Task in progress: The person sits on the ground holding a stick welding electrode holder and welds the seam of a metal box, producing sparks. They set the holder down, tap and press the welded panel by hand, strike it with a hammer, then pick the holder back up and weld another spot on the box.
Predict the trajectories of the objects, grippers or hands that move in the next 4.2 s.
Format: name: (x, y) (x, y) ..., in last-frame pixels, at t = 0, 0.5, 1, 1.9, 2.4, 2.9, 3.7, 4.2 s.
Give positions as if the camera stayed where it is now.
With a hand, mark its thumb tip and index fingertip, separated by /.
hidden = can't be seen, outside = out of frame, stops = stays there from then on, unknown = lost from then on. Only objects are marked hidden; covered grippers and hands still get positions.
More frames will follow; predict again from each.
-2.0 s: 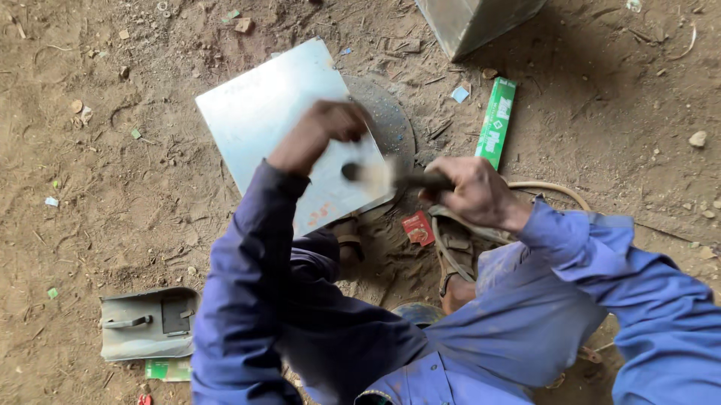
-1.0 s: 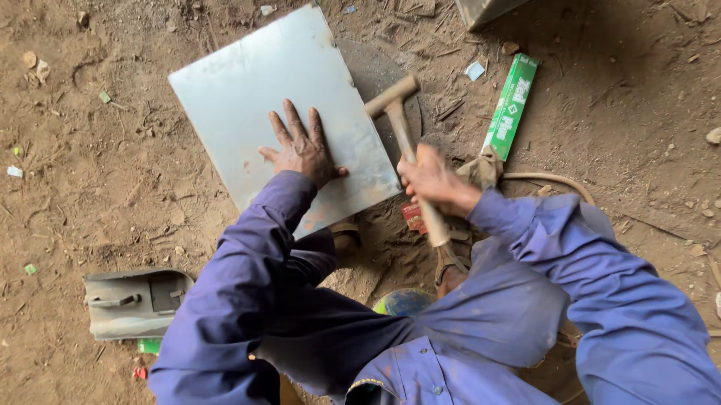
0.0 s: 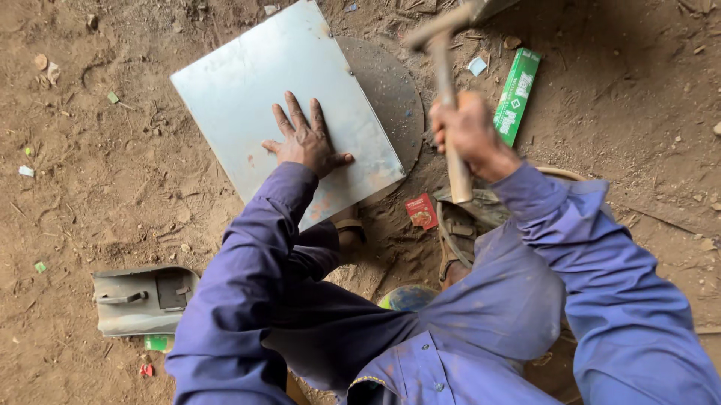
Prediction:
metal hammer: (446, 84) (411, 113) (398, 8) (349, 10) (338, 15) (374, 32) (525, 81) (520, 81)
left hand: (354, 160)/(311, 99) (354, 161)/(311, 99) (355, 162)/(313, 100) (349, 162)/(309, 102) (345, 164)/(307, 101) (342, 164)/(305, 101) (360, 177)/(349, 113) (345, 172)/(330, 132)
right hand: (433, 110)/(434, 115) (404, 133)/(410, 134) (387, 17)/(385, 12) (341, 20)/(340, 8) (329, 29)/(324, 21) (363, 32)/(363, 42) (516, 72)/(512, 76) (515, 72)/(514, 76)

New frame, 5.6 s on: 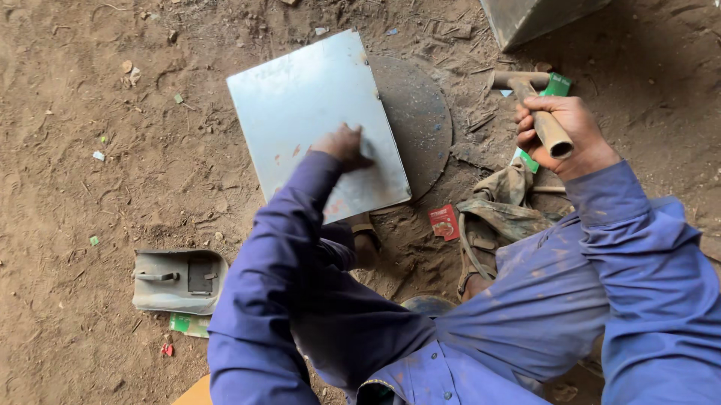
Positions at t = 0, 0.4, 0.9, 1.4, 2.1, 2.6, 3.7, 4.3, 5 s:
metal hammer: (534, 105) (566, 89) (505, 136) (456, 132) (474, 110) (426, 150) (464, 145) (429, 170) (430, 166)
left hand: (375, 168)/(358, 131) (299, 137)/(250, 111) (305, 150)/(237, 134) (303, 148)/(247, 139) (306, 148)/(243, 140) (304, 150)/(243, 146) (304, 145)/(242, 144) (303, 147)/(244, 147) (304, 143)/(238, 145)
right hand: (529, 99)/(523, 103) (552, 130)/(537, 98) (485, 138)/(484, 134) (435, 126)/(438, 132) (441, 111)/(448, 114) (412, 153)/(419, 154) (443, 148)/(449, 149) (417, 178)/(425, 175) (419, 174)/(426, 171)

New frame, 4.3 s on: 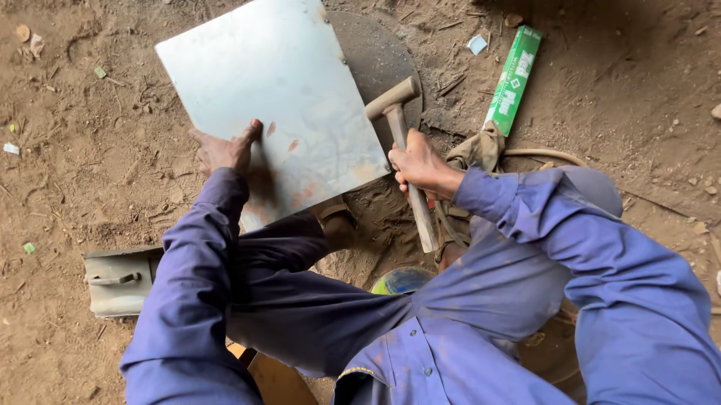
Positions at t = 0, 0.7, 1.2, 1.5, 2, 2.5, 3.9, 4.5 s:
metal hammer: (401, 141) (401, 137) (423, 138) (450, 130) (462, 95) stops
sheet metal box: (275, 107) (275, 106) (271, 108) (272, 105) (281, 99) (284, 93) (320, 97) (287, 89)
welding electrode holder with rod: hidden hidden hidden hidden hidden hidden (560, 305) (592, 310)
left hand: (260, 126)/(190, 131) (261, 121)/(183, 129) (258, 119)/(179, 123) (258, 123)/(197, 104) (332, 141)/(345, 118) (360, 134)/(373, 133) (342, 157)/(368, 126) (360, 140)/(363, 143)
right hand: (391, 154)/(398, 151) (393, 151)/(399, 147) (414, 147)/(420, 145) (447, 137)/(450, 118) (482, 121)/(480, 109) (572, 227)/(565, 224) (566, 281)/(549, 279) (607, 296)/(596, 293)

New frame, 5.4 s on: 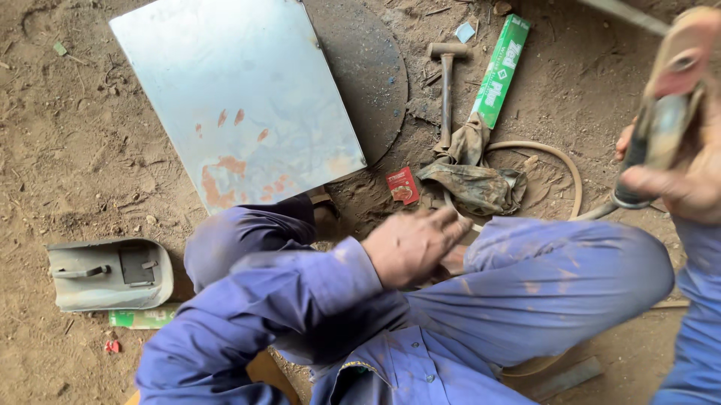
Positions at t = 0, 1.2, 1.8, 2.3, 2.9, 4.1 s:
sheet metal box: (239, 96) (244, 78) stops
welding electrode holder with rod: (667, 113) (543, 175) (534, 175) stops
left hand: (443, 270)/(466, 215) (345, 146)/(341, 149) stops
right hand: (626, 179)/(656, 106) (524, 228)/(557, 141) (518, 225)/(548, 139) stops

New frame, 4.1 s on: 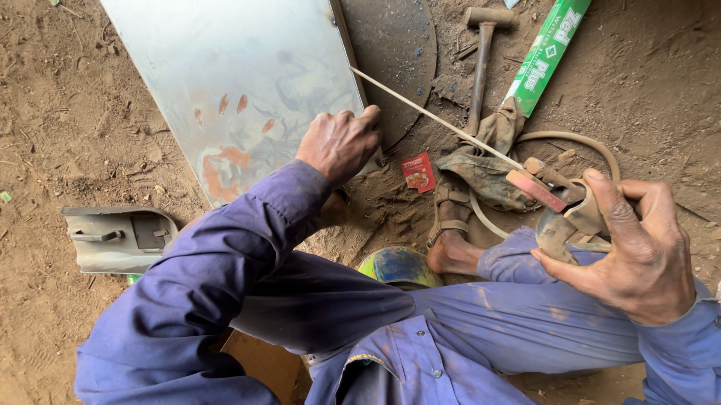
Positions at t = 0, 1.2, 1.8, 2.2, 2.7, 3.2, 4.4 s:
welding electrode holder with rod: (567, 207) (575, 207) (569, 205) (568, 205) (566, 207) (605, 153) (573, 200)
right hand: (545, 260)/(594, 170) (547, 258)/(600, 169) (545, 256)/(594, 168) (544, 257)/(593, 168) (544, 258)/(593, 170) (576, 224)/(620, 127) (547, 251)/(596, 164)

